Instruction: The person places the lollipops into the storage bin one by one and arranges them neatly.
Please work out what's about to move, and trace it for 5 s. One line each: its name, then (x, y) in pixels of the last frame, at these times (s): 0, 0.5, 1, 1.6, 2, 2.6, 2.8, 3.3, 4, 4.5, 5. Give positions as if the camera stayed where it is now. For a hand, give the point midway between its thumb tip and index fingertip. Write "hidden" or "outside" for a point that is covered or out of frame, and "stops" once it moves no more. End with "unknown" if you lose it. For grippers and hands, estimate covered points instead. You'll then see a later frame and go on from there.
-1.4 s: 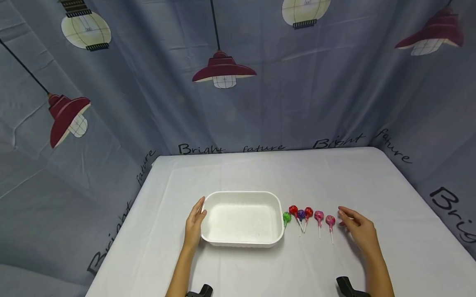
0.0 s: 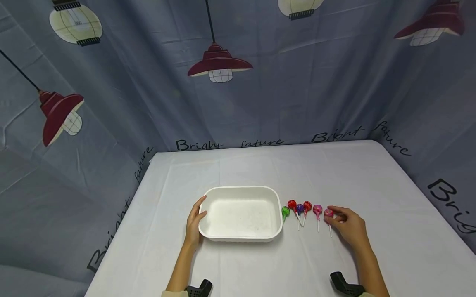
pink lollipop: (329, 214) (329, 216) (328, 220) (314, 203) (298, 194) (265, 192) (254, 192) (235, 191) (220, 196) (215, 201) (214, 205)
right hand: (333, 212) (333, 215) (332, 218) (318, 203) (303, 195) (269, 193) (257, 192) (239, 190) (223, 196) (219, 202) (219, 206)

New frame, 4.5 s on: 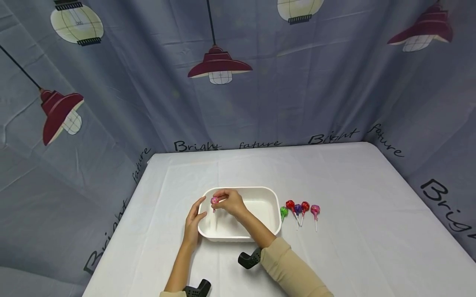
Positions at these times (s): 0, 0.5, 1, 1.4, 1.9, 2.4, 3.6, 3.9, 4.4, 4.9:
right hand: (219, 202) (218, 206) (218, 208) (218, 208) (218, 208) (219, 206) (239, 183) (263, 179) (300, 183) (323, 190)

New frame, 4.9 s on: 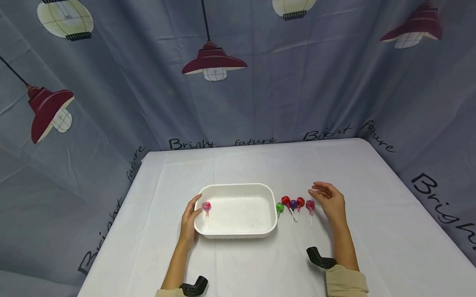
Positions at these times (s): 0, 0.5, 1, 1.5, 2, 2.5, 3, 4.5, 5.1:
pink lollipop: (310, 205) (310, 205) (310, 205) (310, 205) (312, 205) (314, 204) (309, 200) (279, 182) (261, 182)
right hand: (318, 186) (316, 198) (315, 202) (315, 203) (316, 203) (318, 203) (313, 198) (284, 180) (265, 182)

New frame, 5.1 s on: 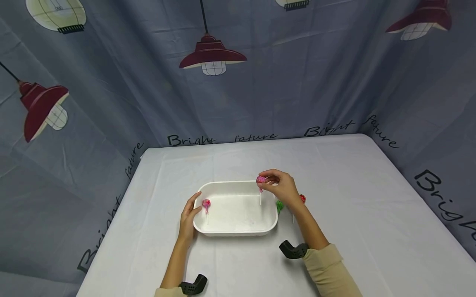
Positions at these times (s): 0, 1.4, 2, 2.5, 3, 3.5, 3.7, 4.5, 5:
pink lollipop: (261, 181) (224, 190) (216, 197) (215, 201) stops
right hand: (265, 180) (227, 190) (219, 197) (219, 200) (219, 201) (219, 203) (219, 203) (222, 199) (228, 189)

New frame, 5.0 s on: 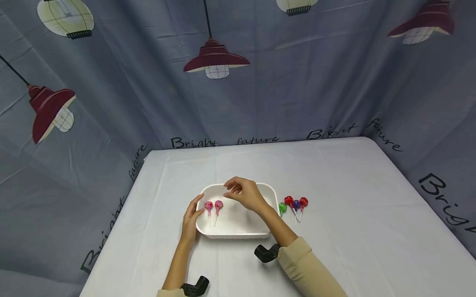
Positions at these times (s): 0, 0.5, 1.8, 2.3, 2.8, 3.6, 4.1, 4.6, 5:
red lollipop: (303, 202) (303, 202) (303, 202) (304, 202) (304, 202) (309, 203) (308, 197) (297, 189) (282, 188)
right hand: (230, 191) (262, 171) (310, 195) (309, 200) (309, 201) (314, 202) (312, 196) (303, 188) (287, 187)

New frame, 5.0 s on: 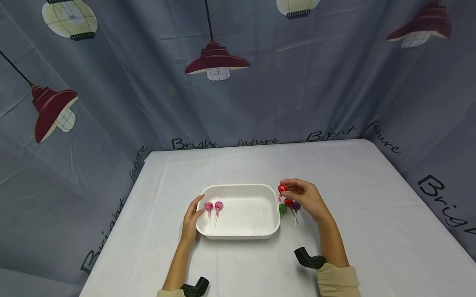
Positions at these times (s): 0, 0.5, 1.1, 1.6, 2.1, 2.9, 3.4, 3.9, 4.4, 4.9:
red lollipop: (283, 189) (262, 191) (242, 193) (232, 196) (228, 199) (228, 203) stops
right hand: (287, 188) (267, 190) (246, 193) (237, 195) (232, 200) (233, 204) (233, 205) (233, 205) (234, 203) (241, 198)

